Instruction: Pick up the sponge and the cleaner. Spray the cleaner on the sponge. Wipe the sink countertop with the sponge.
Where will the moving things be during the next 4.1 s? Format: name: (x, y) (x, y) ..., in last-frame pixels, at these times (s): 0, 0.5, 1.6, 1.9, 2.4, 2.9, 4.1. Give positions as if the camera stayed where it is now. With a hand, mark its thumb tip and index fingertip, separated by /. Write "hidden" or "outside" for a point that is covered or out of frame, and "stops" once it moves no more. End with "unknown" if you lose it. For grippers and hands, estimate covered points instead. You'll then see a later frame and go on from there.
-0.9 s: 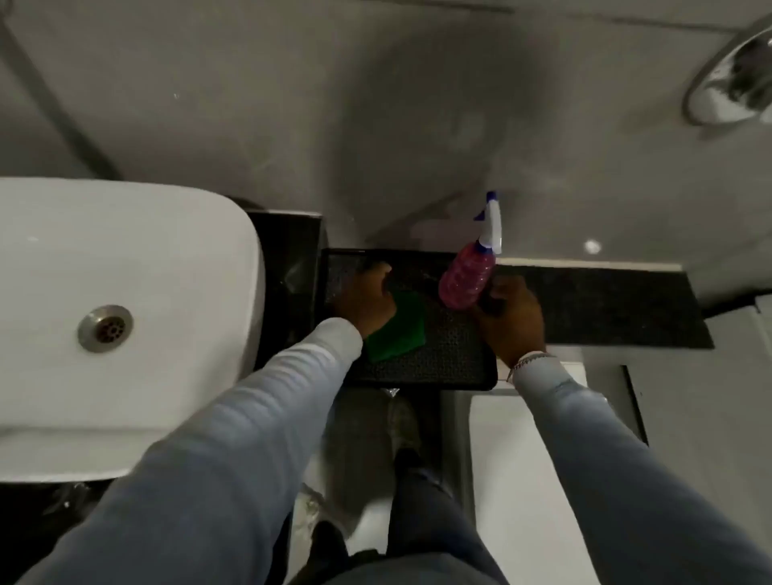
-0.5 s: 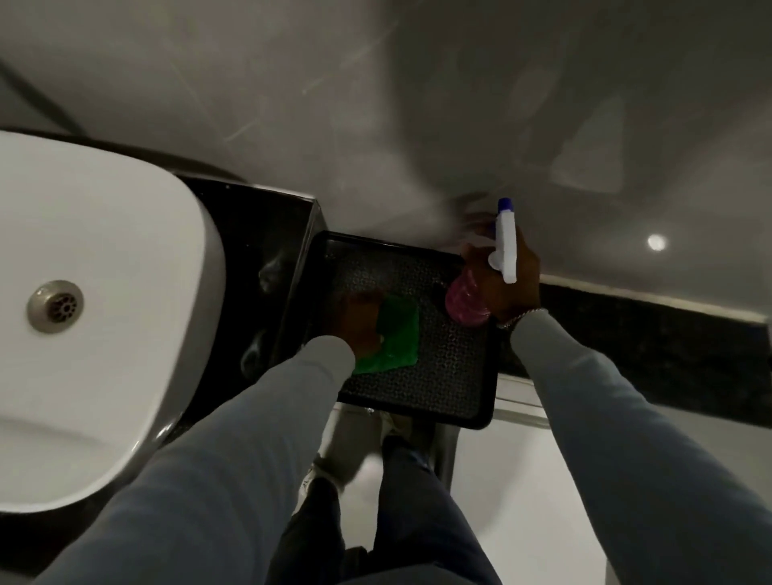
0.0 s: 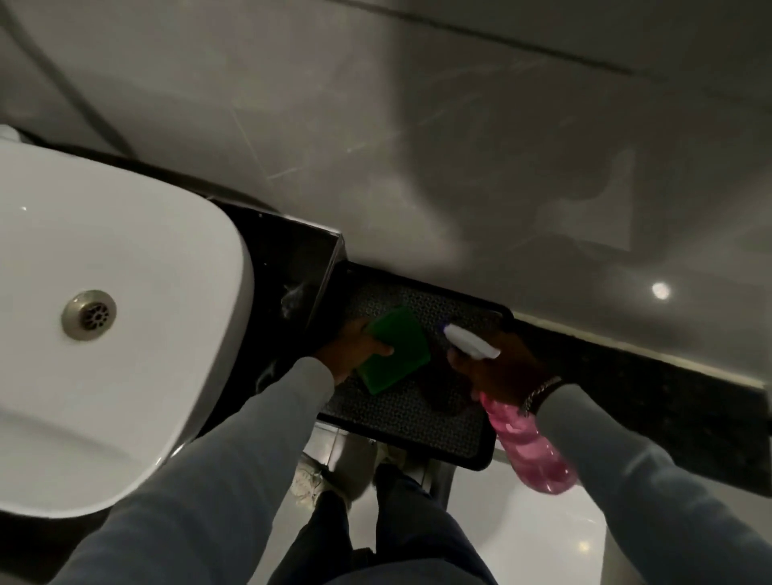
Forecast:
green sponge cloth: (393, 350) (401, 317) (370, 315) (368, 318) (383, 316) (291, 270) (284, 294)
pink spray bottle: (513, 422) (520, 434) (492, 364) (495, 335) (510, 327) stops
left hand: (393, 353)/(384, 329) (389, 294)/(409, 296) (345, 290)/(362, 286) (333, 298)/(359, 294) (349, 307)/(392, 302) (119, 359)/(138, 358) (92, 419)/(24, 359)
right hand: (447, 353)/(457, 354) (416, 341)/(430, 313) (457, 315)/(469, 319) (485, 298)/(494, 286) (369, 335)/(379, 297) (284, 311)/(290, 270) (274, 315)/(288, 280)

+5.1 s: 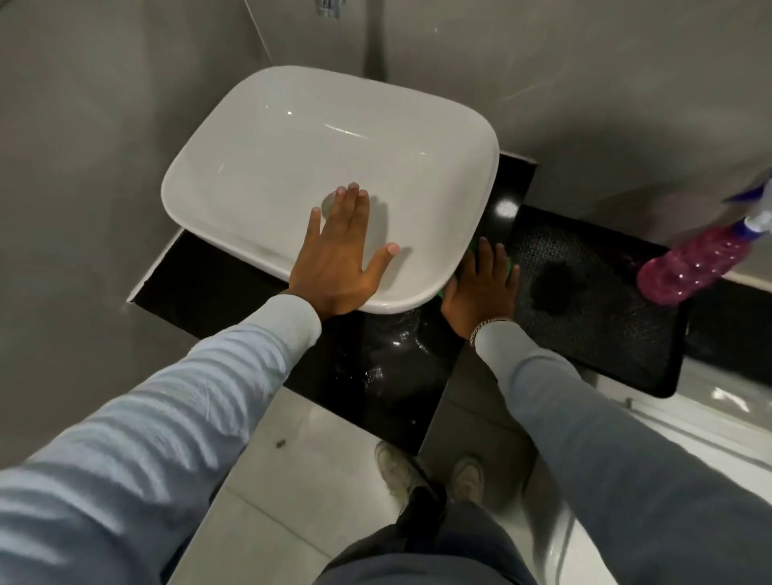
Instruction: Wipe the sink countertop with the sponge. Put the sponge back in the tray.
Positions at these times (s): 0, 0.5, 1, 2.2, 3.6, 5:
green sponge cloth: (480, 277) (437, 314) (389, 396) (348, 329) (275, 308) (561, 295)
left hand: (388, 247)/(360, 194) (390, 246)/(359, 194) (360, 264)/(348, 205) (218, 213)/(207, 155) (238, 218)/(236, 163) (551, 294)/(544, 281)
right hand: (449, 281)/(469, 247) (417, 312)/(444, 281) (371, 407)/(393, 368) (319, 321)/(375, 322) (222, 303)/(257, 285) (562, 316)/(586, 295)

